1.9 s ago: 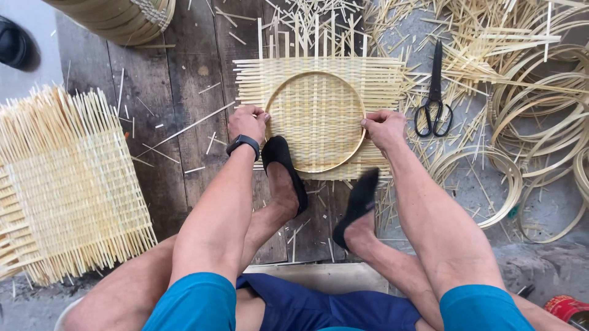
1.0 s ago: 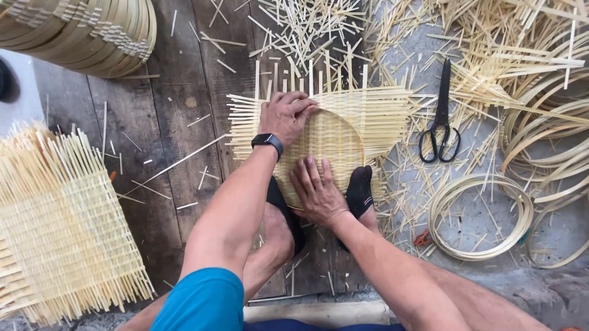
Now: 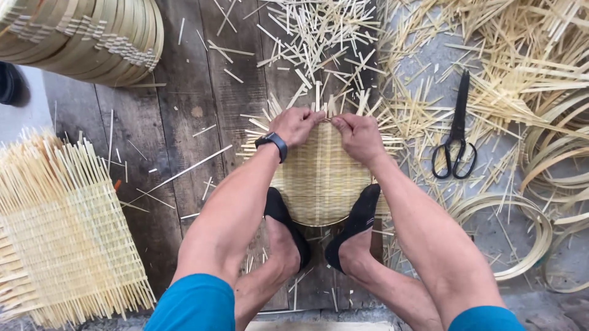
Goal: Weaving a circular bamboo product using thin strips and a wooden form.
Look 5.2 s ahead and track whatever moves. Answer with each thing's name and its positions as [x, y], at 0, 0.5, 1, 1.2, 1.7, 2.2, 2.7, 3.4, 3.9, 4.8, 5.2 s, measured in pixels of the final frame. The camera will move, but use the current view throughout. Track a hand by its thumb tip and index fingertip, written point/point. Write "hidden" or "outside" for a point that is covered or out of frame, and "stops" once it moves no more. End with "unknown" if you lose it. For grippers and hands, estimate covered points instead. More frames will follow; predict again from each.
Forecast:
woven bamboo mat: [322, 167] [315, 164] [322, 167] [321, 165] [360, 173] [322, 171] [322, 165] [319, 164] stops
bamboo hoop: [324, 172] [317, 167] [322, 168] [320, 167] [361, 185] [320, 169] [319, 163] [317, 163] [319, 166] stops
round wooden form: hidden hidden hidden hidden [358, 179] [320, 168] [321, 162] [318, 163] [320, 166] stops
black scissors: [456, 134] [456, 134] [456, 134] [456, 134] [456, 134] [445, 128] [434, 170] [382, 154] [390, 146] [388, 143] [377, 136]
left hand: [324, 114]/[313, 125] [320, 107]/[309, 118] [292, 112]/[286, 129] [304, 125]/[285, 135] [342, 210]/[338, 198] [323, 176]/[302, 141] [336, 179]/[349, 141] [340, 175]/[315, 131] [336, 187]/[330, 140] [331, 197]/[338, 149] [335, 182]/[326, 138]
right hand: [336, 121]/[335, 121] [356, 120]/[355, 134] [359, 123]/[355, 141] [385, 122]/[385, 130] [460, 167]/[460, 170] [432, 156]/[455, 143] [412, 186]/[422, 184] [392, 164]/[409, 165] [404, 147]/[416, 155] [404, 145]/[409, 148] [384, 142]/[404, 140]

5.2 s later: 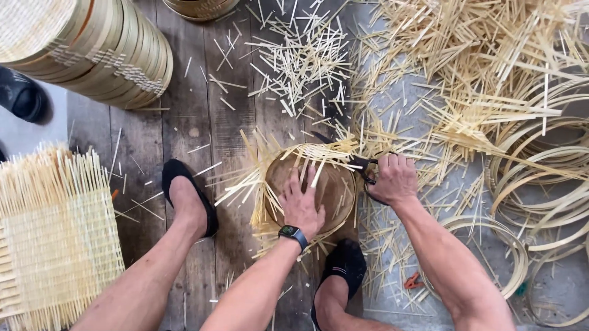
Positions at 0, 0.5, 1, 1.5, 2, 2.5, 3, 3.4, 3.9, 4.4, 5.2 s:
woven bamboo mat: [304, 191] [303, 191] [300, 193] [301, 181] [306, 183] [306, 184] [312, 178] [317, 183] [317, 187] [317, 188] hidden
bamboo hoop: [309, 193] [309, 192] [308, 198] [308, 188] [308, 192] [307, 192] [311, 187] [316, 190] [315, 188] [314, 188] [298, 190]
round wooden form: [310, 193] [309, 192] [308, 198] [308, 188] [308, 192] [307, 192] [312, 187] [316, 190] [315, 188] [314, 188] [298, 190]
black scissors: [362, 165] [362, 169] [350, 164] [345, 151] [344, 156] [353, 163] [376, 172] [358, 164] [374, 170] [384, 171] [358, 166]
left hand: [322, 207]/[312, 165] [308, 211]/[322, 172] [301, 213]/[328, 182] [333, 203]/[307, 162] [324, 217]/[319, 173] [317, 223]/[325, 178] [334, 202]/[301, 156] [334, 207]/[318, 158] [325, 214]/[329, 165] [312, 215]/[334, 172] [321, 215]/[321, 178]
right hand: [370, 171]/[389, 169] [368, 173]/[381, 159] [378, 176]/[384, 172] [388, 160]/[390, 156] [395, 162]/[396, 161] [388, 170]/[394, 179] [394, 169]/[397, 174] [377, 169]/[390, 169] [383, 167]/[392, 168] [393, 165]/[401, 175] [373, 178]/[382, 166]

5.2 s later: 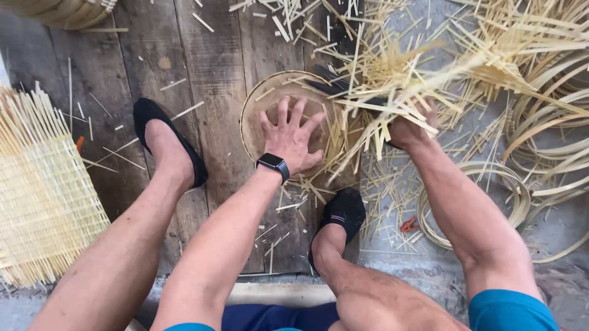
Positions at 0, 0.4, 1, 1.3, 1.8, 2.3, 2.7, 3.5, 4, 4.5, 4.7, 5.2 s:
bamboo hoop: [294, 127] [297, 126] [305, 133] [307, 133] [307, 139] [311, 140] [315, 134] [315, 133] [316, 132] [315, 128] [316, 116] [318, 110]
round wooden form: [294, 127] [297, 126] [305, 133] [307, 133] [307, 139] [311, 140] [314, 135] [314, 133] [315, 133] [315, 127] [315, 115] [318, 109]
black scissors: [364, 99] [392, 85] [371, 95] [369, 94] [361, 101] [445, 91] stops
left hand: [319, 156]/[321, 114] [315, 165]/[323, 127] [312, 173]/[331, 144] [316, 172]/[331, 144] [305, 180]/[327, 161] [313, 81]/[307, 73] [324, 81]/[318, 88] [317, 76]/[310, 80] [271, 118]/[265, 115] [275, 153]/[276, 143] [278, 145]/[280, 138] [296, 152]/[299, 151]
right hand: [378, 114]/[391, 100] [407, 113]/[421, 124] [405, 120]/[410, 108] [405, 120]/[403, 125] [409, 107]/[404, 113] [449, 131]/[481, 104] [355, 128]/[361, 126] [371, 116]/[372, 118] [362, 154]/[365, 152] [352, 157]/[348, 154] [353, 146]/[350, 146] [351, 147]/[349, 146]

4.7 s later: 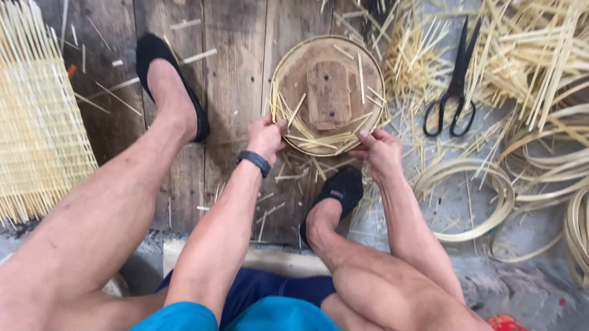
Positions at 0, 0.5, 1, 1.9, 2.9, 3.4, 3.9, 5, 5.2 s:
woven bamboo mat: hidden hidden [374, 78] [268, 45] outside hidden hidden hidden hidden
bamboo hoop: [329, 96] [331, 90] [371, 84] [268, 45] outside hidden hidden hidden hidden
round wooden form: [329, 95] [331, 89] [365, 108] [349, 100] [333, 101] [334, 94] [336, 94] hidden hidden
woven bamboo mat: [37, 120] [37, 120] [37, 120] [37, 120] [37, 120] [37, 120] [37, 120] [328, 99] [332, 97]
left hand: [286, 121]/[288, 114] [302, 130]/[305, 130] [352, 100]/[339, 59] outside/[207, 15] [259, 62]/[273, 52] unknown
right hand: [362, 131]/[358, 131] [359, 133]/[357, 131] [360, 108]/[384, 97] [371, 126]/[353, 112] [353, 154]/[345, 151] [353, 155]/[345, 153] [356, 156]/[348, 155] [398, 143]/[382, 132] [422, 140]/[399, 129]

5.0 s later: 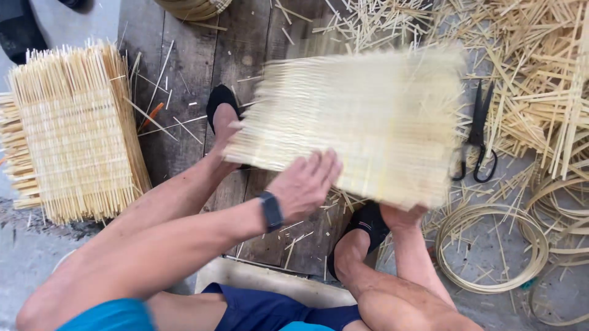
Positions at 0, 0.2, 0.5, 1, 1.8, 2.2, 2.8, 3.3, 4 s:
woven bamboo mat: [350, 124] [351, 127] [352, 128] [353, 123] [353, 113] [346, 112] [346, 120] stops
bamboo hoop: hidden hidden hidden hidden [496, 239] [560, 253] [462, 154] [397, 198] [397, 208]
left hand: [316, 183]/[332, 155] [327, 196]/[342, 171] [328, 191]/[343, 175] [317, 141]/[292, 114] [330, 176]/[354, 141] [333, 176]/[355, 136] [361, 109]/[383, 111] [365, 117]/[377, 132] [340, 87]/[346, 133]
right hand: [408, 173]/[394, 163] [430, 173]/[409, 164] [425, 176]/[425, 175] [373, 158]/[399, 142] [439, 240]/[454, 244] [520, 269]/[525, 269] [545, 164]/[516, 165] [386, 148]/[403, 121] [374, 128]/[382, 118]

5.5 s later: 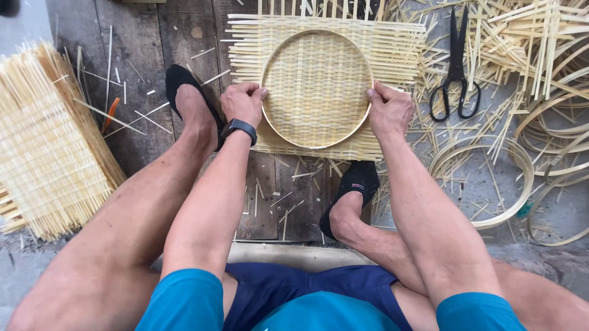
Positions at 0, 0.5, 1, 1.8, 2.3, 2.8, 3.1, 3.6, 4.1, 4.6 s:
woven bamboo mat: [320, 85] [320, 85] [320, 85] [331, 78] [327, 85] [326, 97] [325, 101] [318, 93] [313, 101] outside
bamboo hoop: [317, 89] [321, 94] [320, 93] [328, 84] [324, 89] [327, 98] [328, 100] [319, 90] [313, 100] [344, 12]
left hand: [264, 90]/[258, 87] [265, 89]/[260, 84] [267, 94]/[260, 89] [332, 33]/[328, 31] [329, 29]/[329, 29] [337, 24]/[321, 43] [334, 28]/[318, 46] [280, 29]/[276, 20] [273, 45]/[268, 54] [330, 33]/[301, 28]
right hand: [369, 94]/[377, 82] [373, 98]/[376, 89] [373, 102]/[378, 97] [293, 153]/[297, 108] [339, 63]/[337, 43] [354, 38]/[353, 38] [371, 49]/[365, 71] [293, 28]/[303, 33] [306, 32]/[316, 35] [504, 104]/[504, 111]

